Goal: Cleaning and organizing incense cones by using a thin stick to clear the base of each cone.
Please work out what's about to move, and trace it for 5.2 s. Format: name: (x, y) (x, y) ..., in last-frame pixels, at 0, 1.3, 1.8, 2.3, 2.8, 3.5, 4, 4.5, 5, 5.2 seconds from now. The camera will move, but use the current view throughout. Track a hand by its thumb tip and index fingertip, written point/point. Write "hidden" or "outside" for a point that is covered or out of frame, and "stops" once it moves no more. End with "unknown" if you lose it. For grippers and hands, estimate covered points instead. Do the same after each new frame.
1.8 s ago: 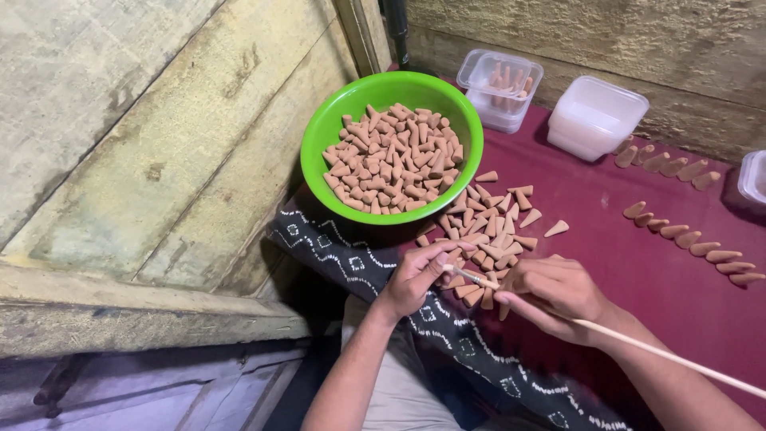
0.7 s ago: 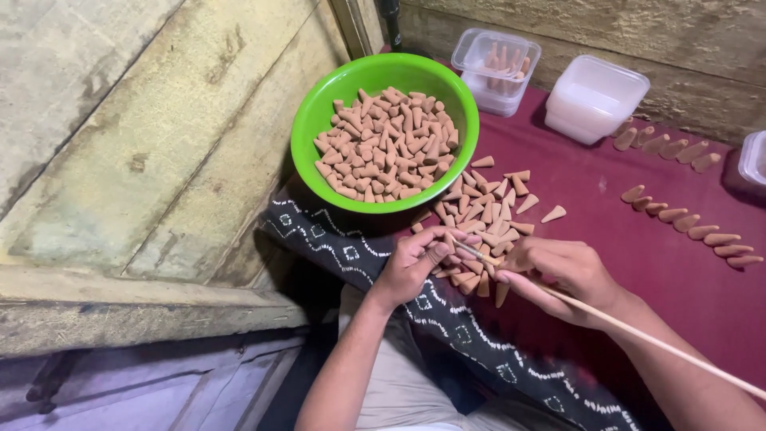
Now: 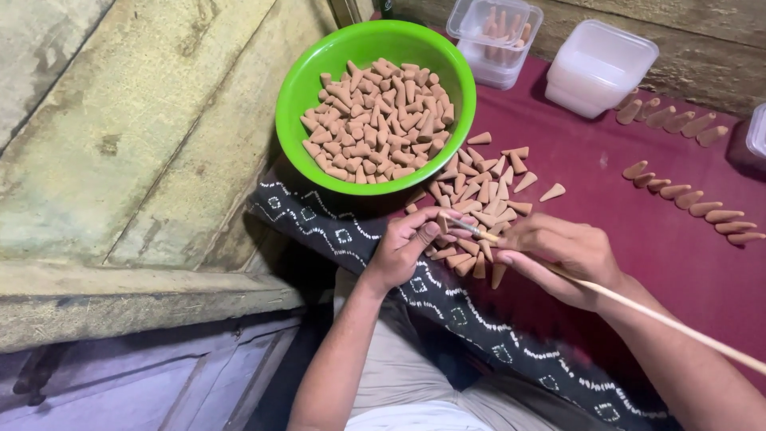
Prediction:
thin long-handled wooden paintbrush: (613, 296) (719, 304) outside outside outside outside outside (764, 382) (755, 363) (754, 364)
tan incense cone: (440, 224) (450, 222) (563, 201) (621, 169) stops
left hand: (444, 218)/(466, 213) (456, 226)/(462, 216) (582, 203)/(585, 200) (632, 161)/(650, 156) (625, 166)/(636, 158) (499, 202)/(514, 193) (439, 236)/(451, 215) (425, 233)/(442, 207) (431, 239)/(433, 223) (426, 236)/(434, 226)
right hand: (499, 253)/(505, 259) (588, 214)/(595, 241) (683, 326)/(697, 326) (738, 312)/(731, 319) (729, 319)/(723, 319) (701, 320)/(717, 329) (688, 315)/(696, 315) (687, 314)/(688, 310) (689, 306)/(688, 302) (688, 303)/(687, 299)

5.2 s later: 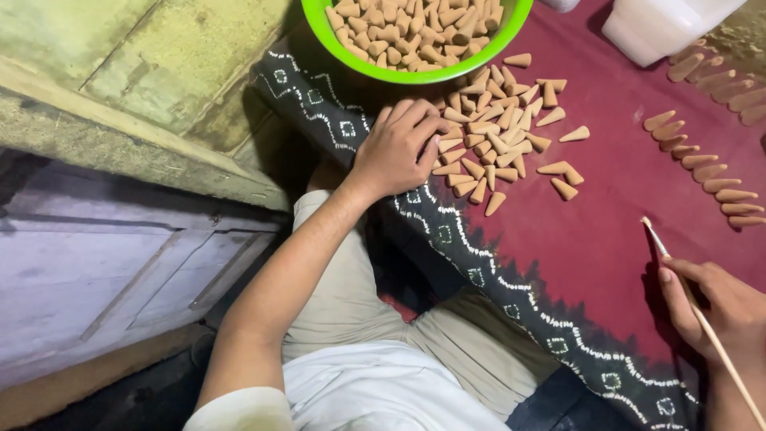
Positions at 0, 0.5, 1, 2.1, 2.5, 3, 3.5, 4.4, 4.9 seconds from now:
thin long-handled wooden paintbrush: (706, 328) (691, 321) (688, 300) (595, 233) (586, 227) (573, 227) (587, 237) (573, 340) (532, 401)
tan incense cone: hidden hidden hidden (483, 110) (493, 124) (486, 123) (483, 128) (432, 188) (397, 254)
left hand: (435, 142)/(445, 134) (419, 150)/(453, 129) (432, 146)/(447, 135) (482, 116)/(488, 97) (491, 132)/(502, 110) (484, 131)/(496, 114) (484, 128)/(495, 113) (432, 198)/(442, 182) (396, 271)/(390, 253)
right hand: (667, 266)/(667, 262) (655, 284)/(656, 273) (671, 281)/(671, 265) (531, 170)/(535, 162) (531, 175)/(527, 156) (522, 168)/(522, 155) (536, 176)/(535, 171) (479, 243)/(471, 237) (471, 316)/(460, 305)

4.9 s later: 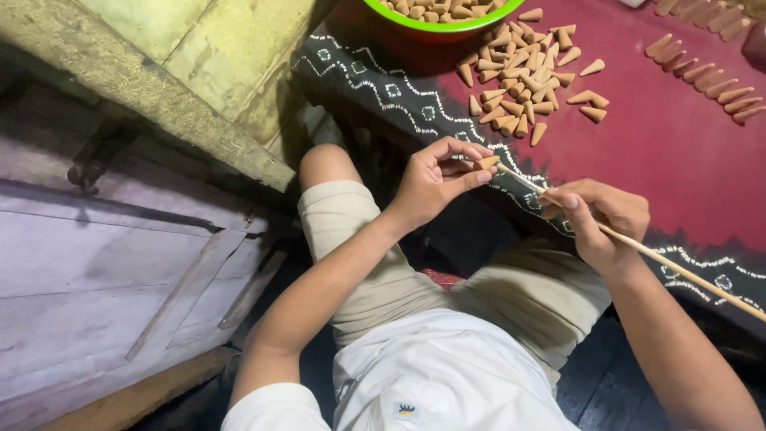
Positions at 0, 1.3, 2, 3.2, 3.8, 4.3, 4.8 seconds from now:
thin long-handled wooden paintbrush: (639, 248) (669, 154) (640, 122) (656, 117) (644, 128) stops
tan incense cone: (486, 163) (517, 85) (511, 76) (520, 76) (518, 64) stops
left hand: (488, 178)/(479, 164) (518, 100)/(522, 66) (511, 95)/(514, 67) (523, 84)/(511, 81) (508, 68)/(517, 58) stops
right hand: (567, 194)/(549, 196) (587, 105)/(568, 112) (555, 114)/(557, 99) (568, 103)/(566, 98) (561, 106)/(560, 100) (572, 96)/(567, 89) (557, 105)/(553, 99)

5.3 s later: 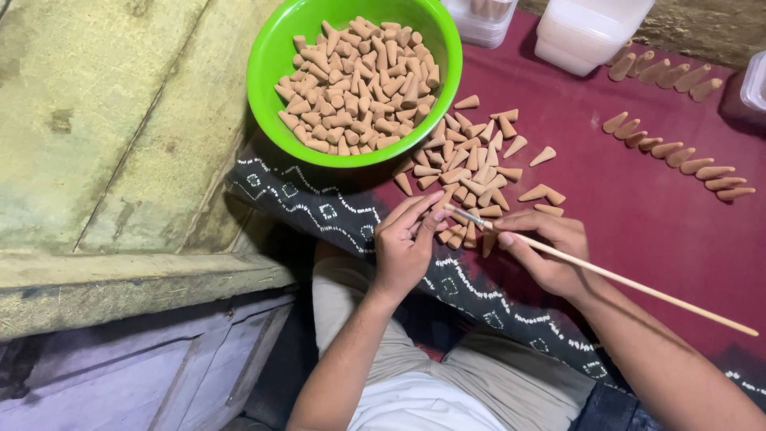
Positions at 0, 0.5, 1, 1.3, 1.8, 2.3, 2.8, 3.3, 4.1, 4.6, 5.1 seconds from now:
thin long-handled wooden paintbrush: (598, 271) (614, 267) (598, 271) (601, 274) (591, 269) (610, 259) (602, 264) (614, 270) (618, 272) (619, 278) (615, 280)
tan incense cone: (442, 202) (446, 205) (444, 205) (444, 206) (441, 210) (444, 209) (444, 206) (447, 208) (452, 216) stops
left hand: (440, 208)/(444, 190) (447, 213)/(444, 197) (435, 211)/(438, 191) (429, 208)/(441, 198) (428, 210)/(442, 203) (438, 216)/(444, 192) (442, 215)/(441, 207) (446, 214)/(442, 209) (457, 219)/(451, 211) (459, 220)/(448, 220) (453, 218)/(438, 220)
right hand: (504, 231)/(498, 225) (515, 221)/(508, 213) (498, 236)/(492, 230) (496, 241)/(490, 237) (505, 228)/(498, 220) (503, 237)/(496, 247) (510, 236)/(495, 231) (522, 220)/(506, 219) (521, 216)/(511, 227) (510, 227)/(505, 243) (509, 235)/(507, 249)

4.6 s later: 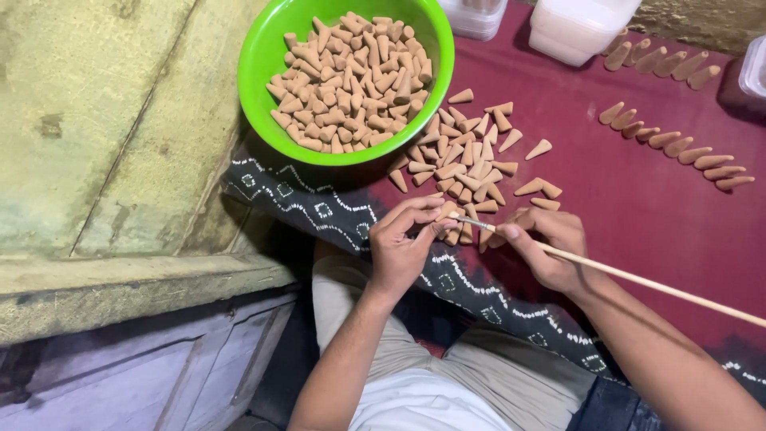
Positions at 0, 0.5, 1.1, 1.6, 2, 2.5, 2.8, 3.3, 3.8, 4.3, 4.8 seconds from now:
thin long-handled wooden paintbrush: (615, 272) (611, 275) (608, 287) (589, 305) (582, 300) (608, 281) outside outside outside outside outside
tan incense cone: (446, 212) (442, 212) (442, 201) (438, 202) (437, 209) (432, 200) (505, 174) (585, 108) (591, 110) stops
left hand: (453, 217)/(442, 217) (447, 215)/(432, 217) (436, 214)/(441, 199) (435, 211)/(441, 197) (448, 216)/(444, 213) (452, 211)/(443, 210) (517, 184)/(528, 173) (569, 113)/(599, 113) (605, 120)/(616, 110) (605, 117)/(620, 96) (609, 121)/(625, 107)
right hand: (505, 222)/(500, 239) (503, 231)/(501, 244) (505, 232)/(496, 227) (495, 240)/(489, 234) (492, 246)/(488, 241) (533, 206)/(529, 202) (736, 204)/(739, 198) outside outside outside outside

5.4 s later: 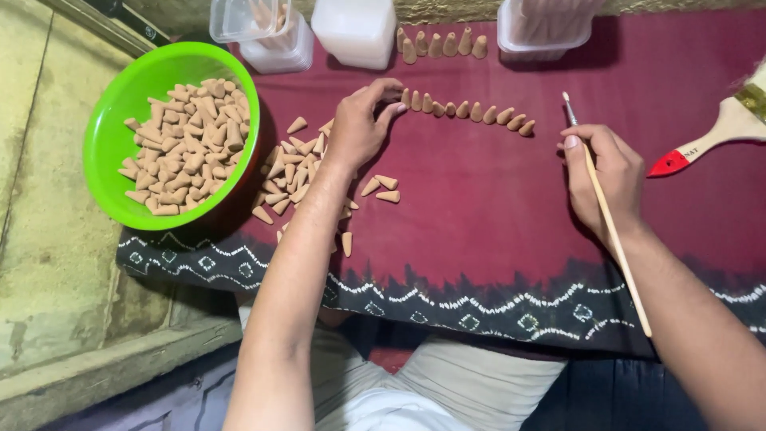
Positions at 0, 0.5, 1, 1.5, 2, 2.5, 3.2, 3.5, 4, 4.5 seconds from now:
thin long-handled wooden paintbrush: (606, 213) (605, 215) (604, 213) (611, 211) (544, 244) (360, 235) (328, 202) (328, 202) (318, 211) (379, 217)
left hand: (404, 107)/(402, 89) (400, 109)/(403, 92) (398, 110)/(401, 93) (371, 88)/(379, 72) (263, 206)/(262, 189) (264, 207)/(259, 188) (275, 214)/(269, 198) (270, 216)/(267, 210) (247, 213)/(245, 202) (253, 217)/(243, 201)
right hand: (574, 138)/(565, 137) (579, 137)/(569, 137) (575, 136)/(566, 135) (586, 138)/(579, 135) (511, 188)/(506, 185) (317, 193)/(300, 185) (307, 169)/(297, 160) (306, 174)/(291, 160) (304, 172)/(286, 163) (293, 215)/(287, 211)

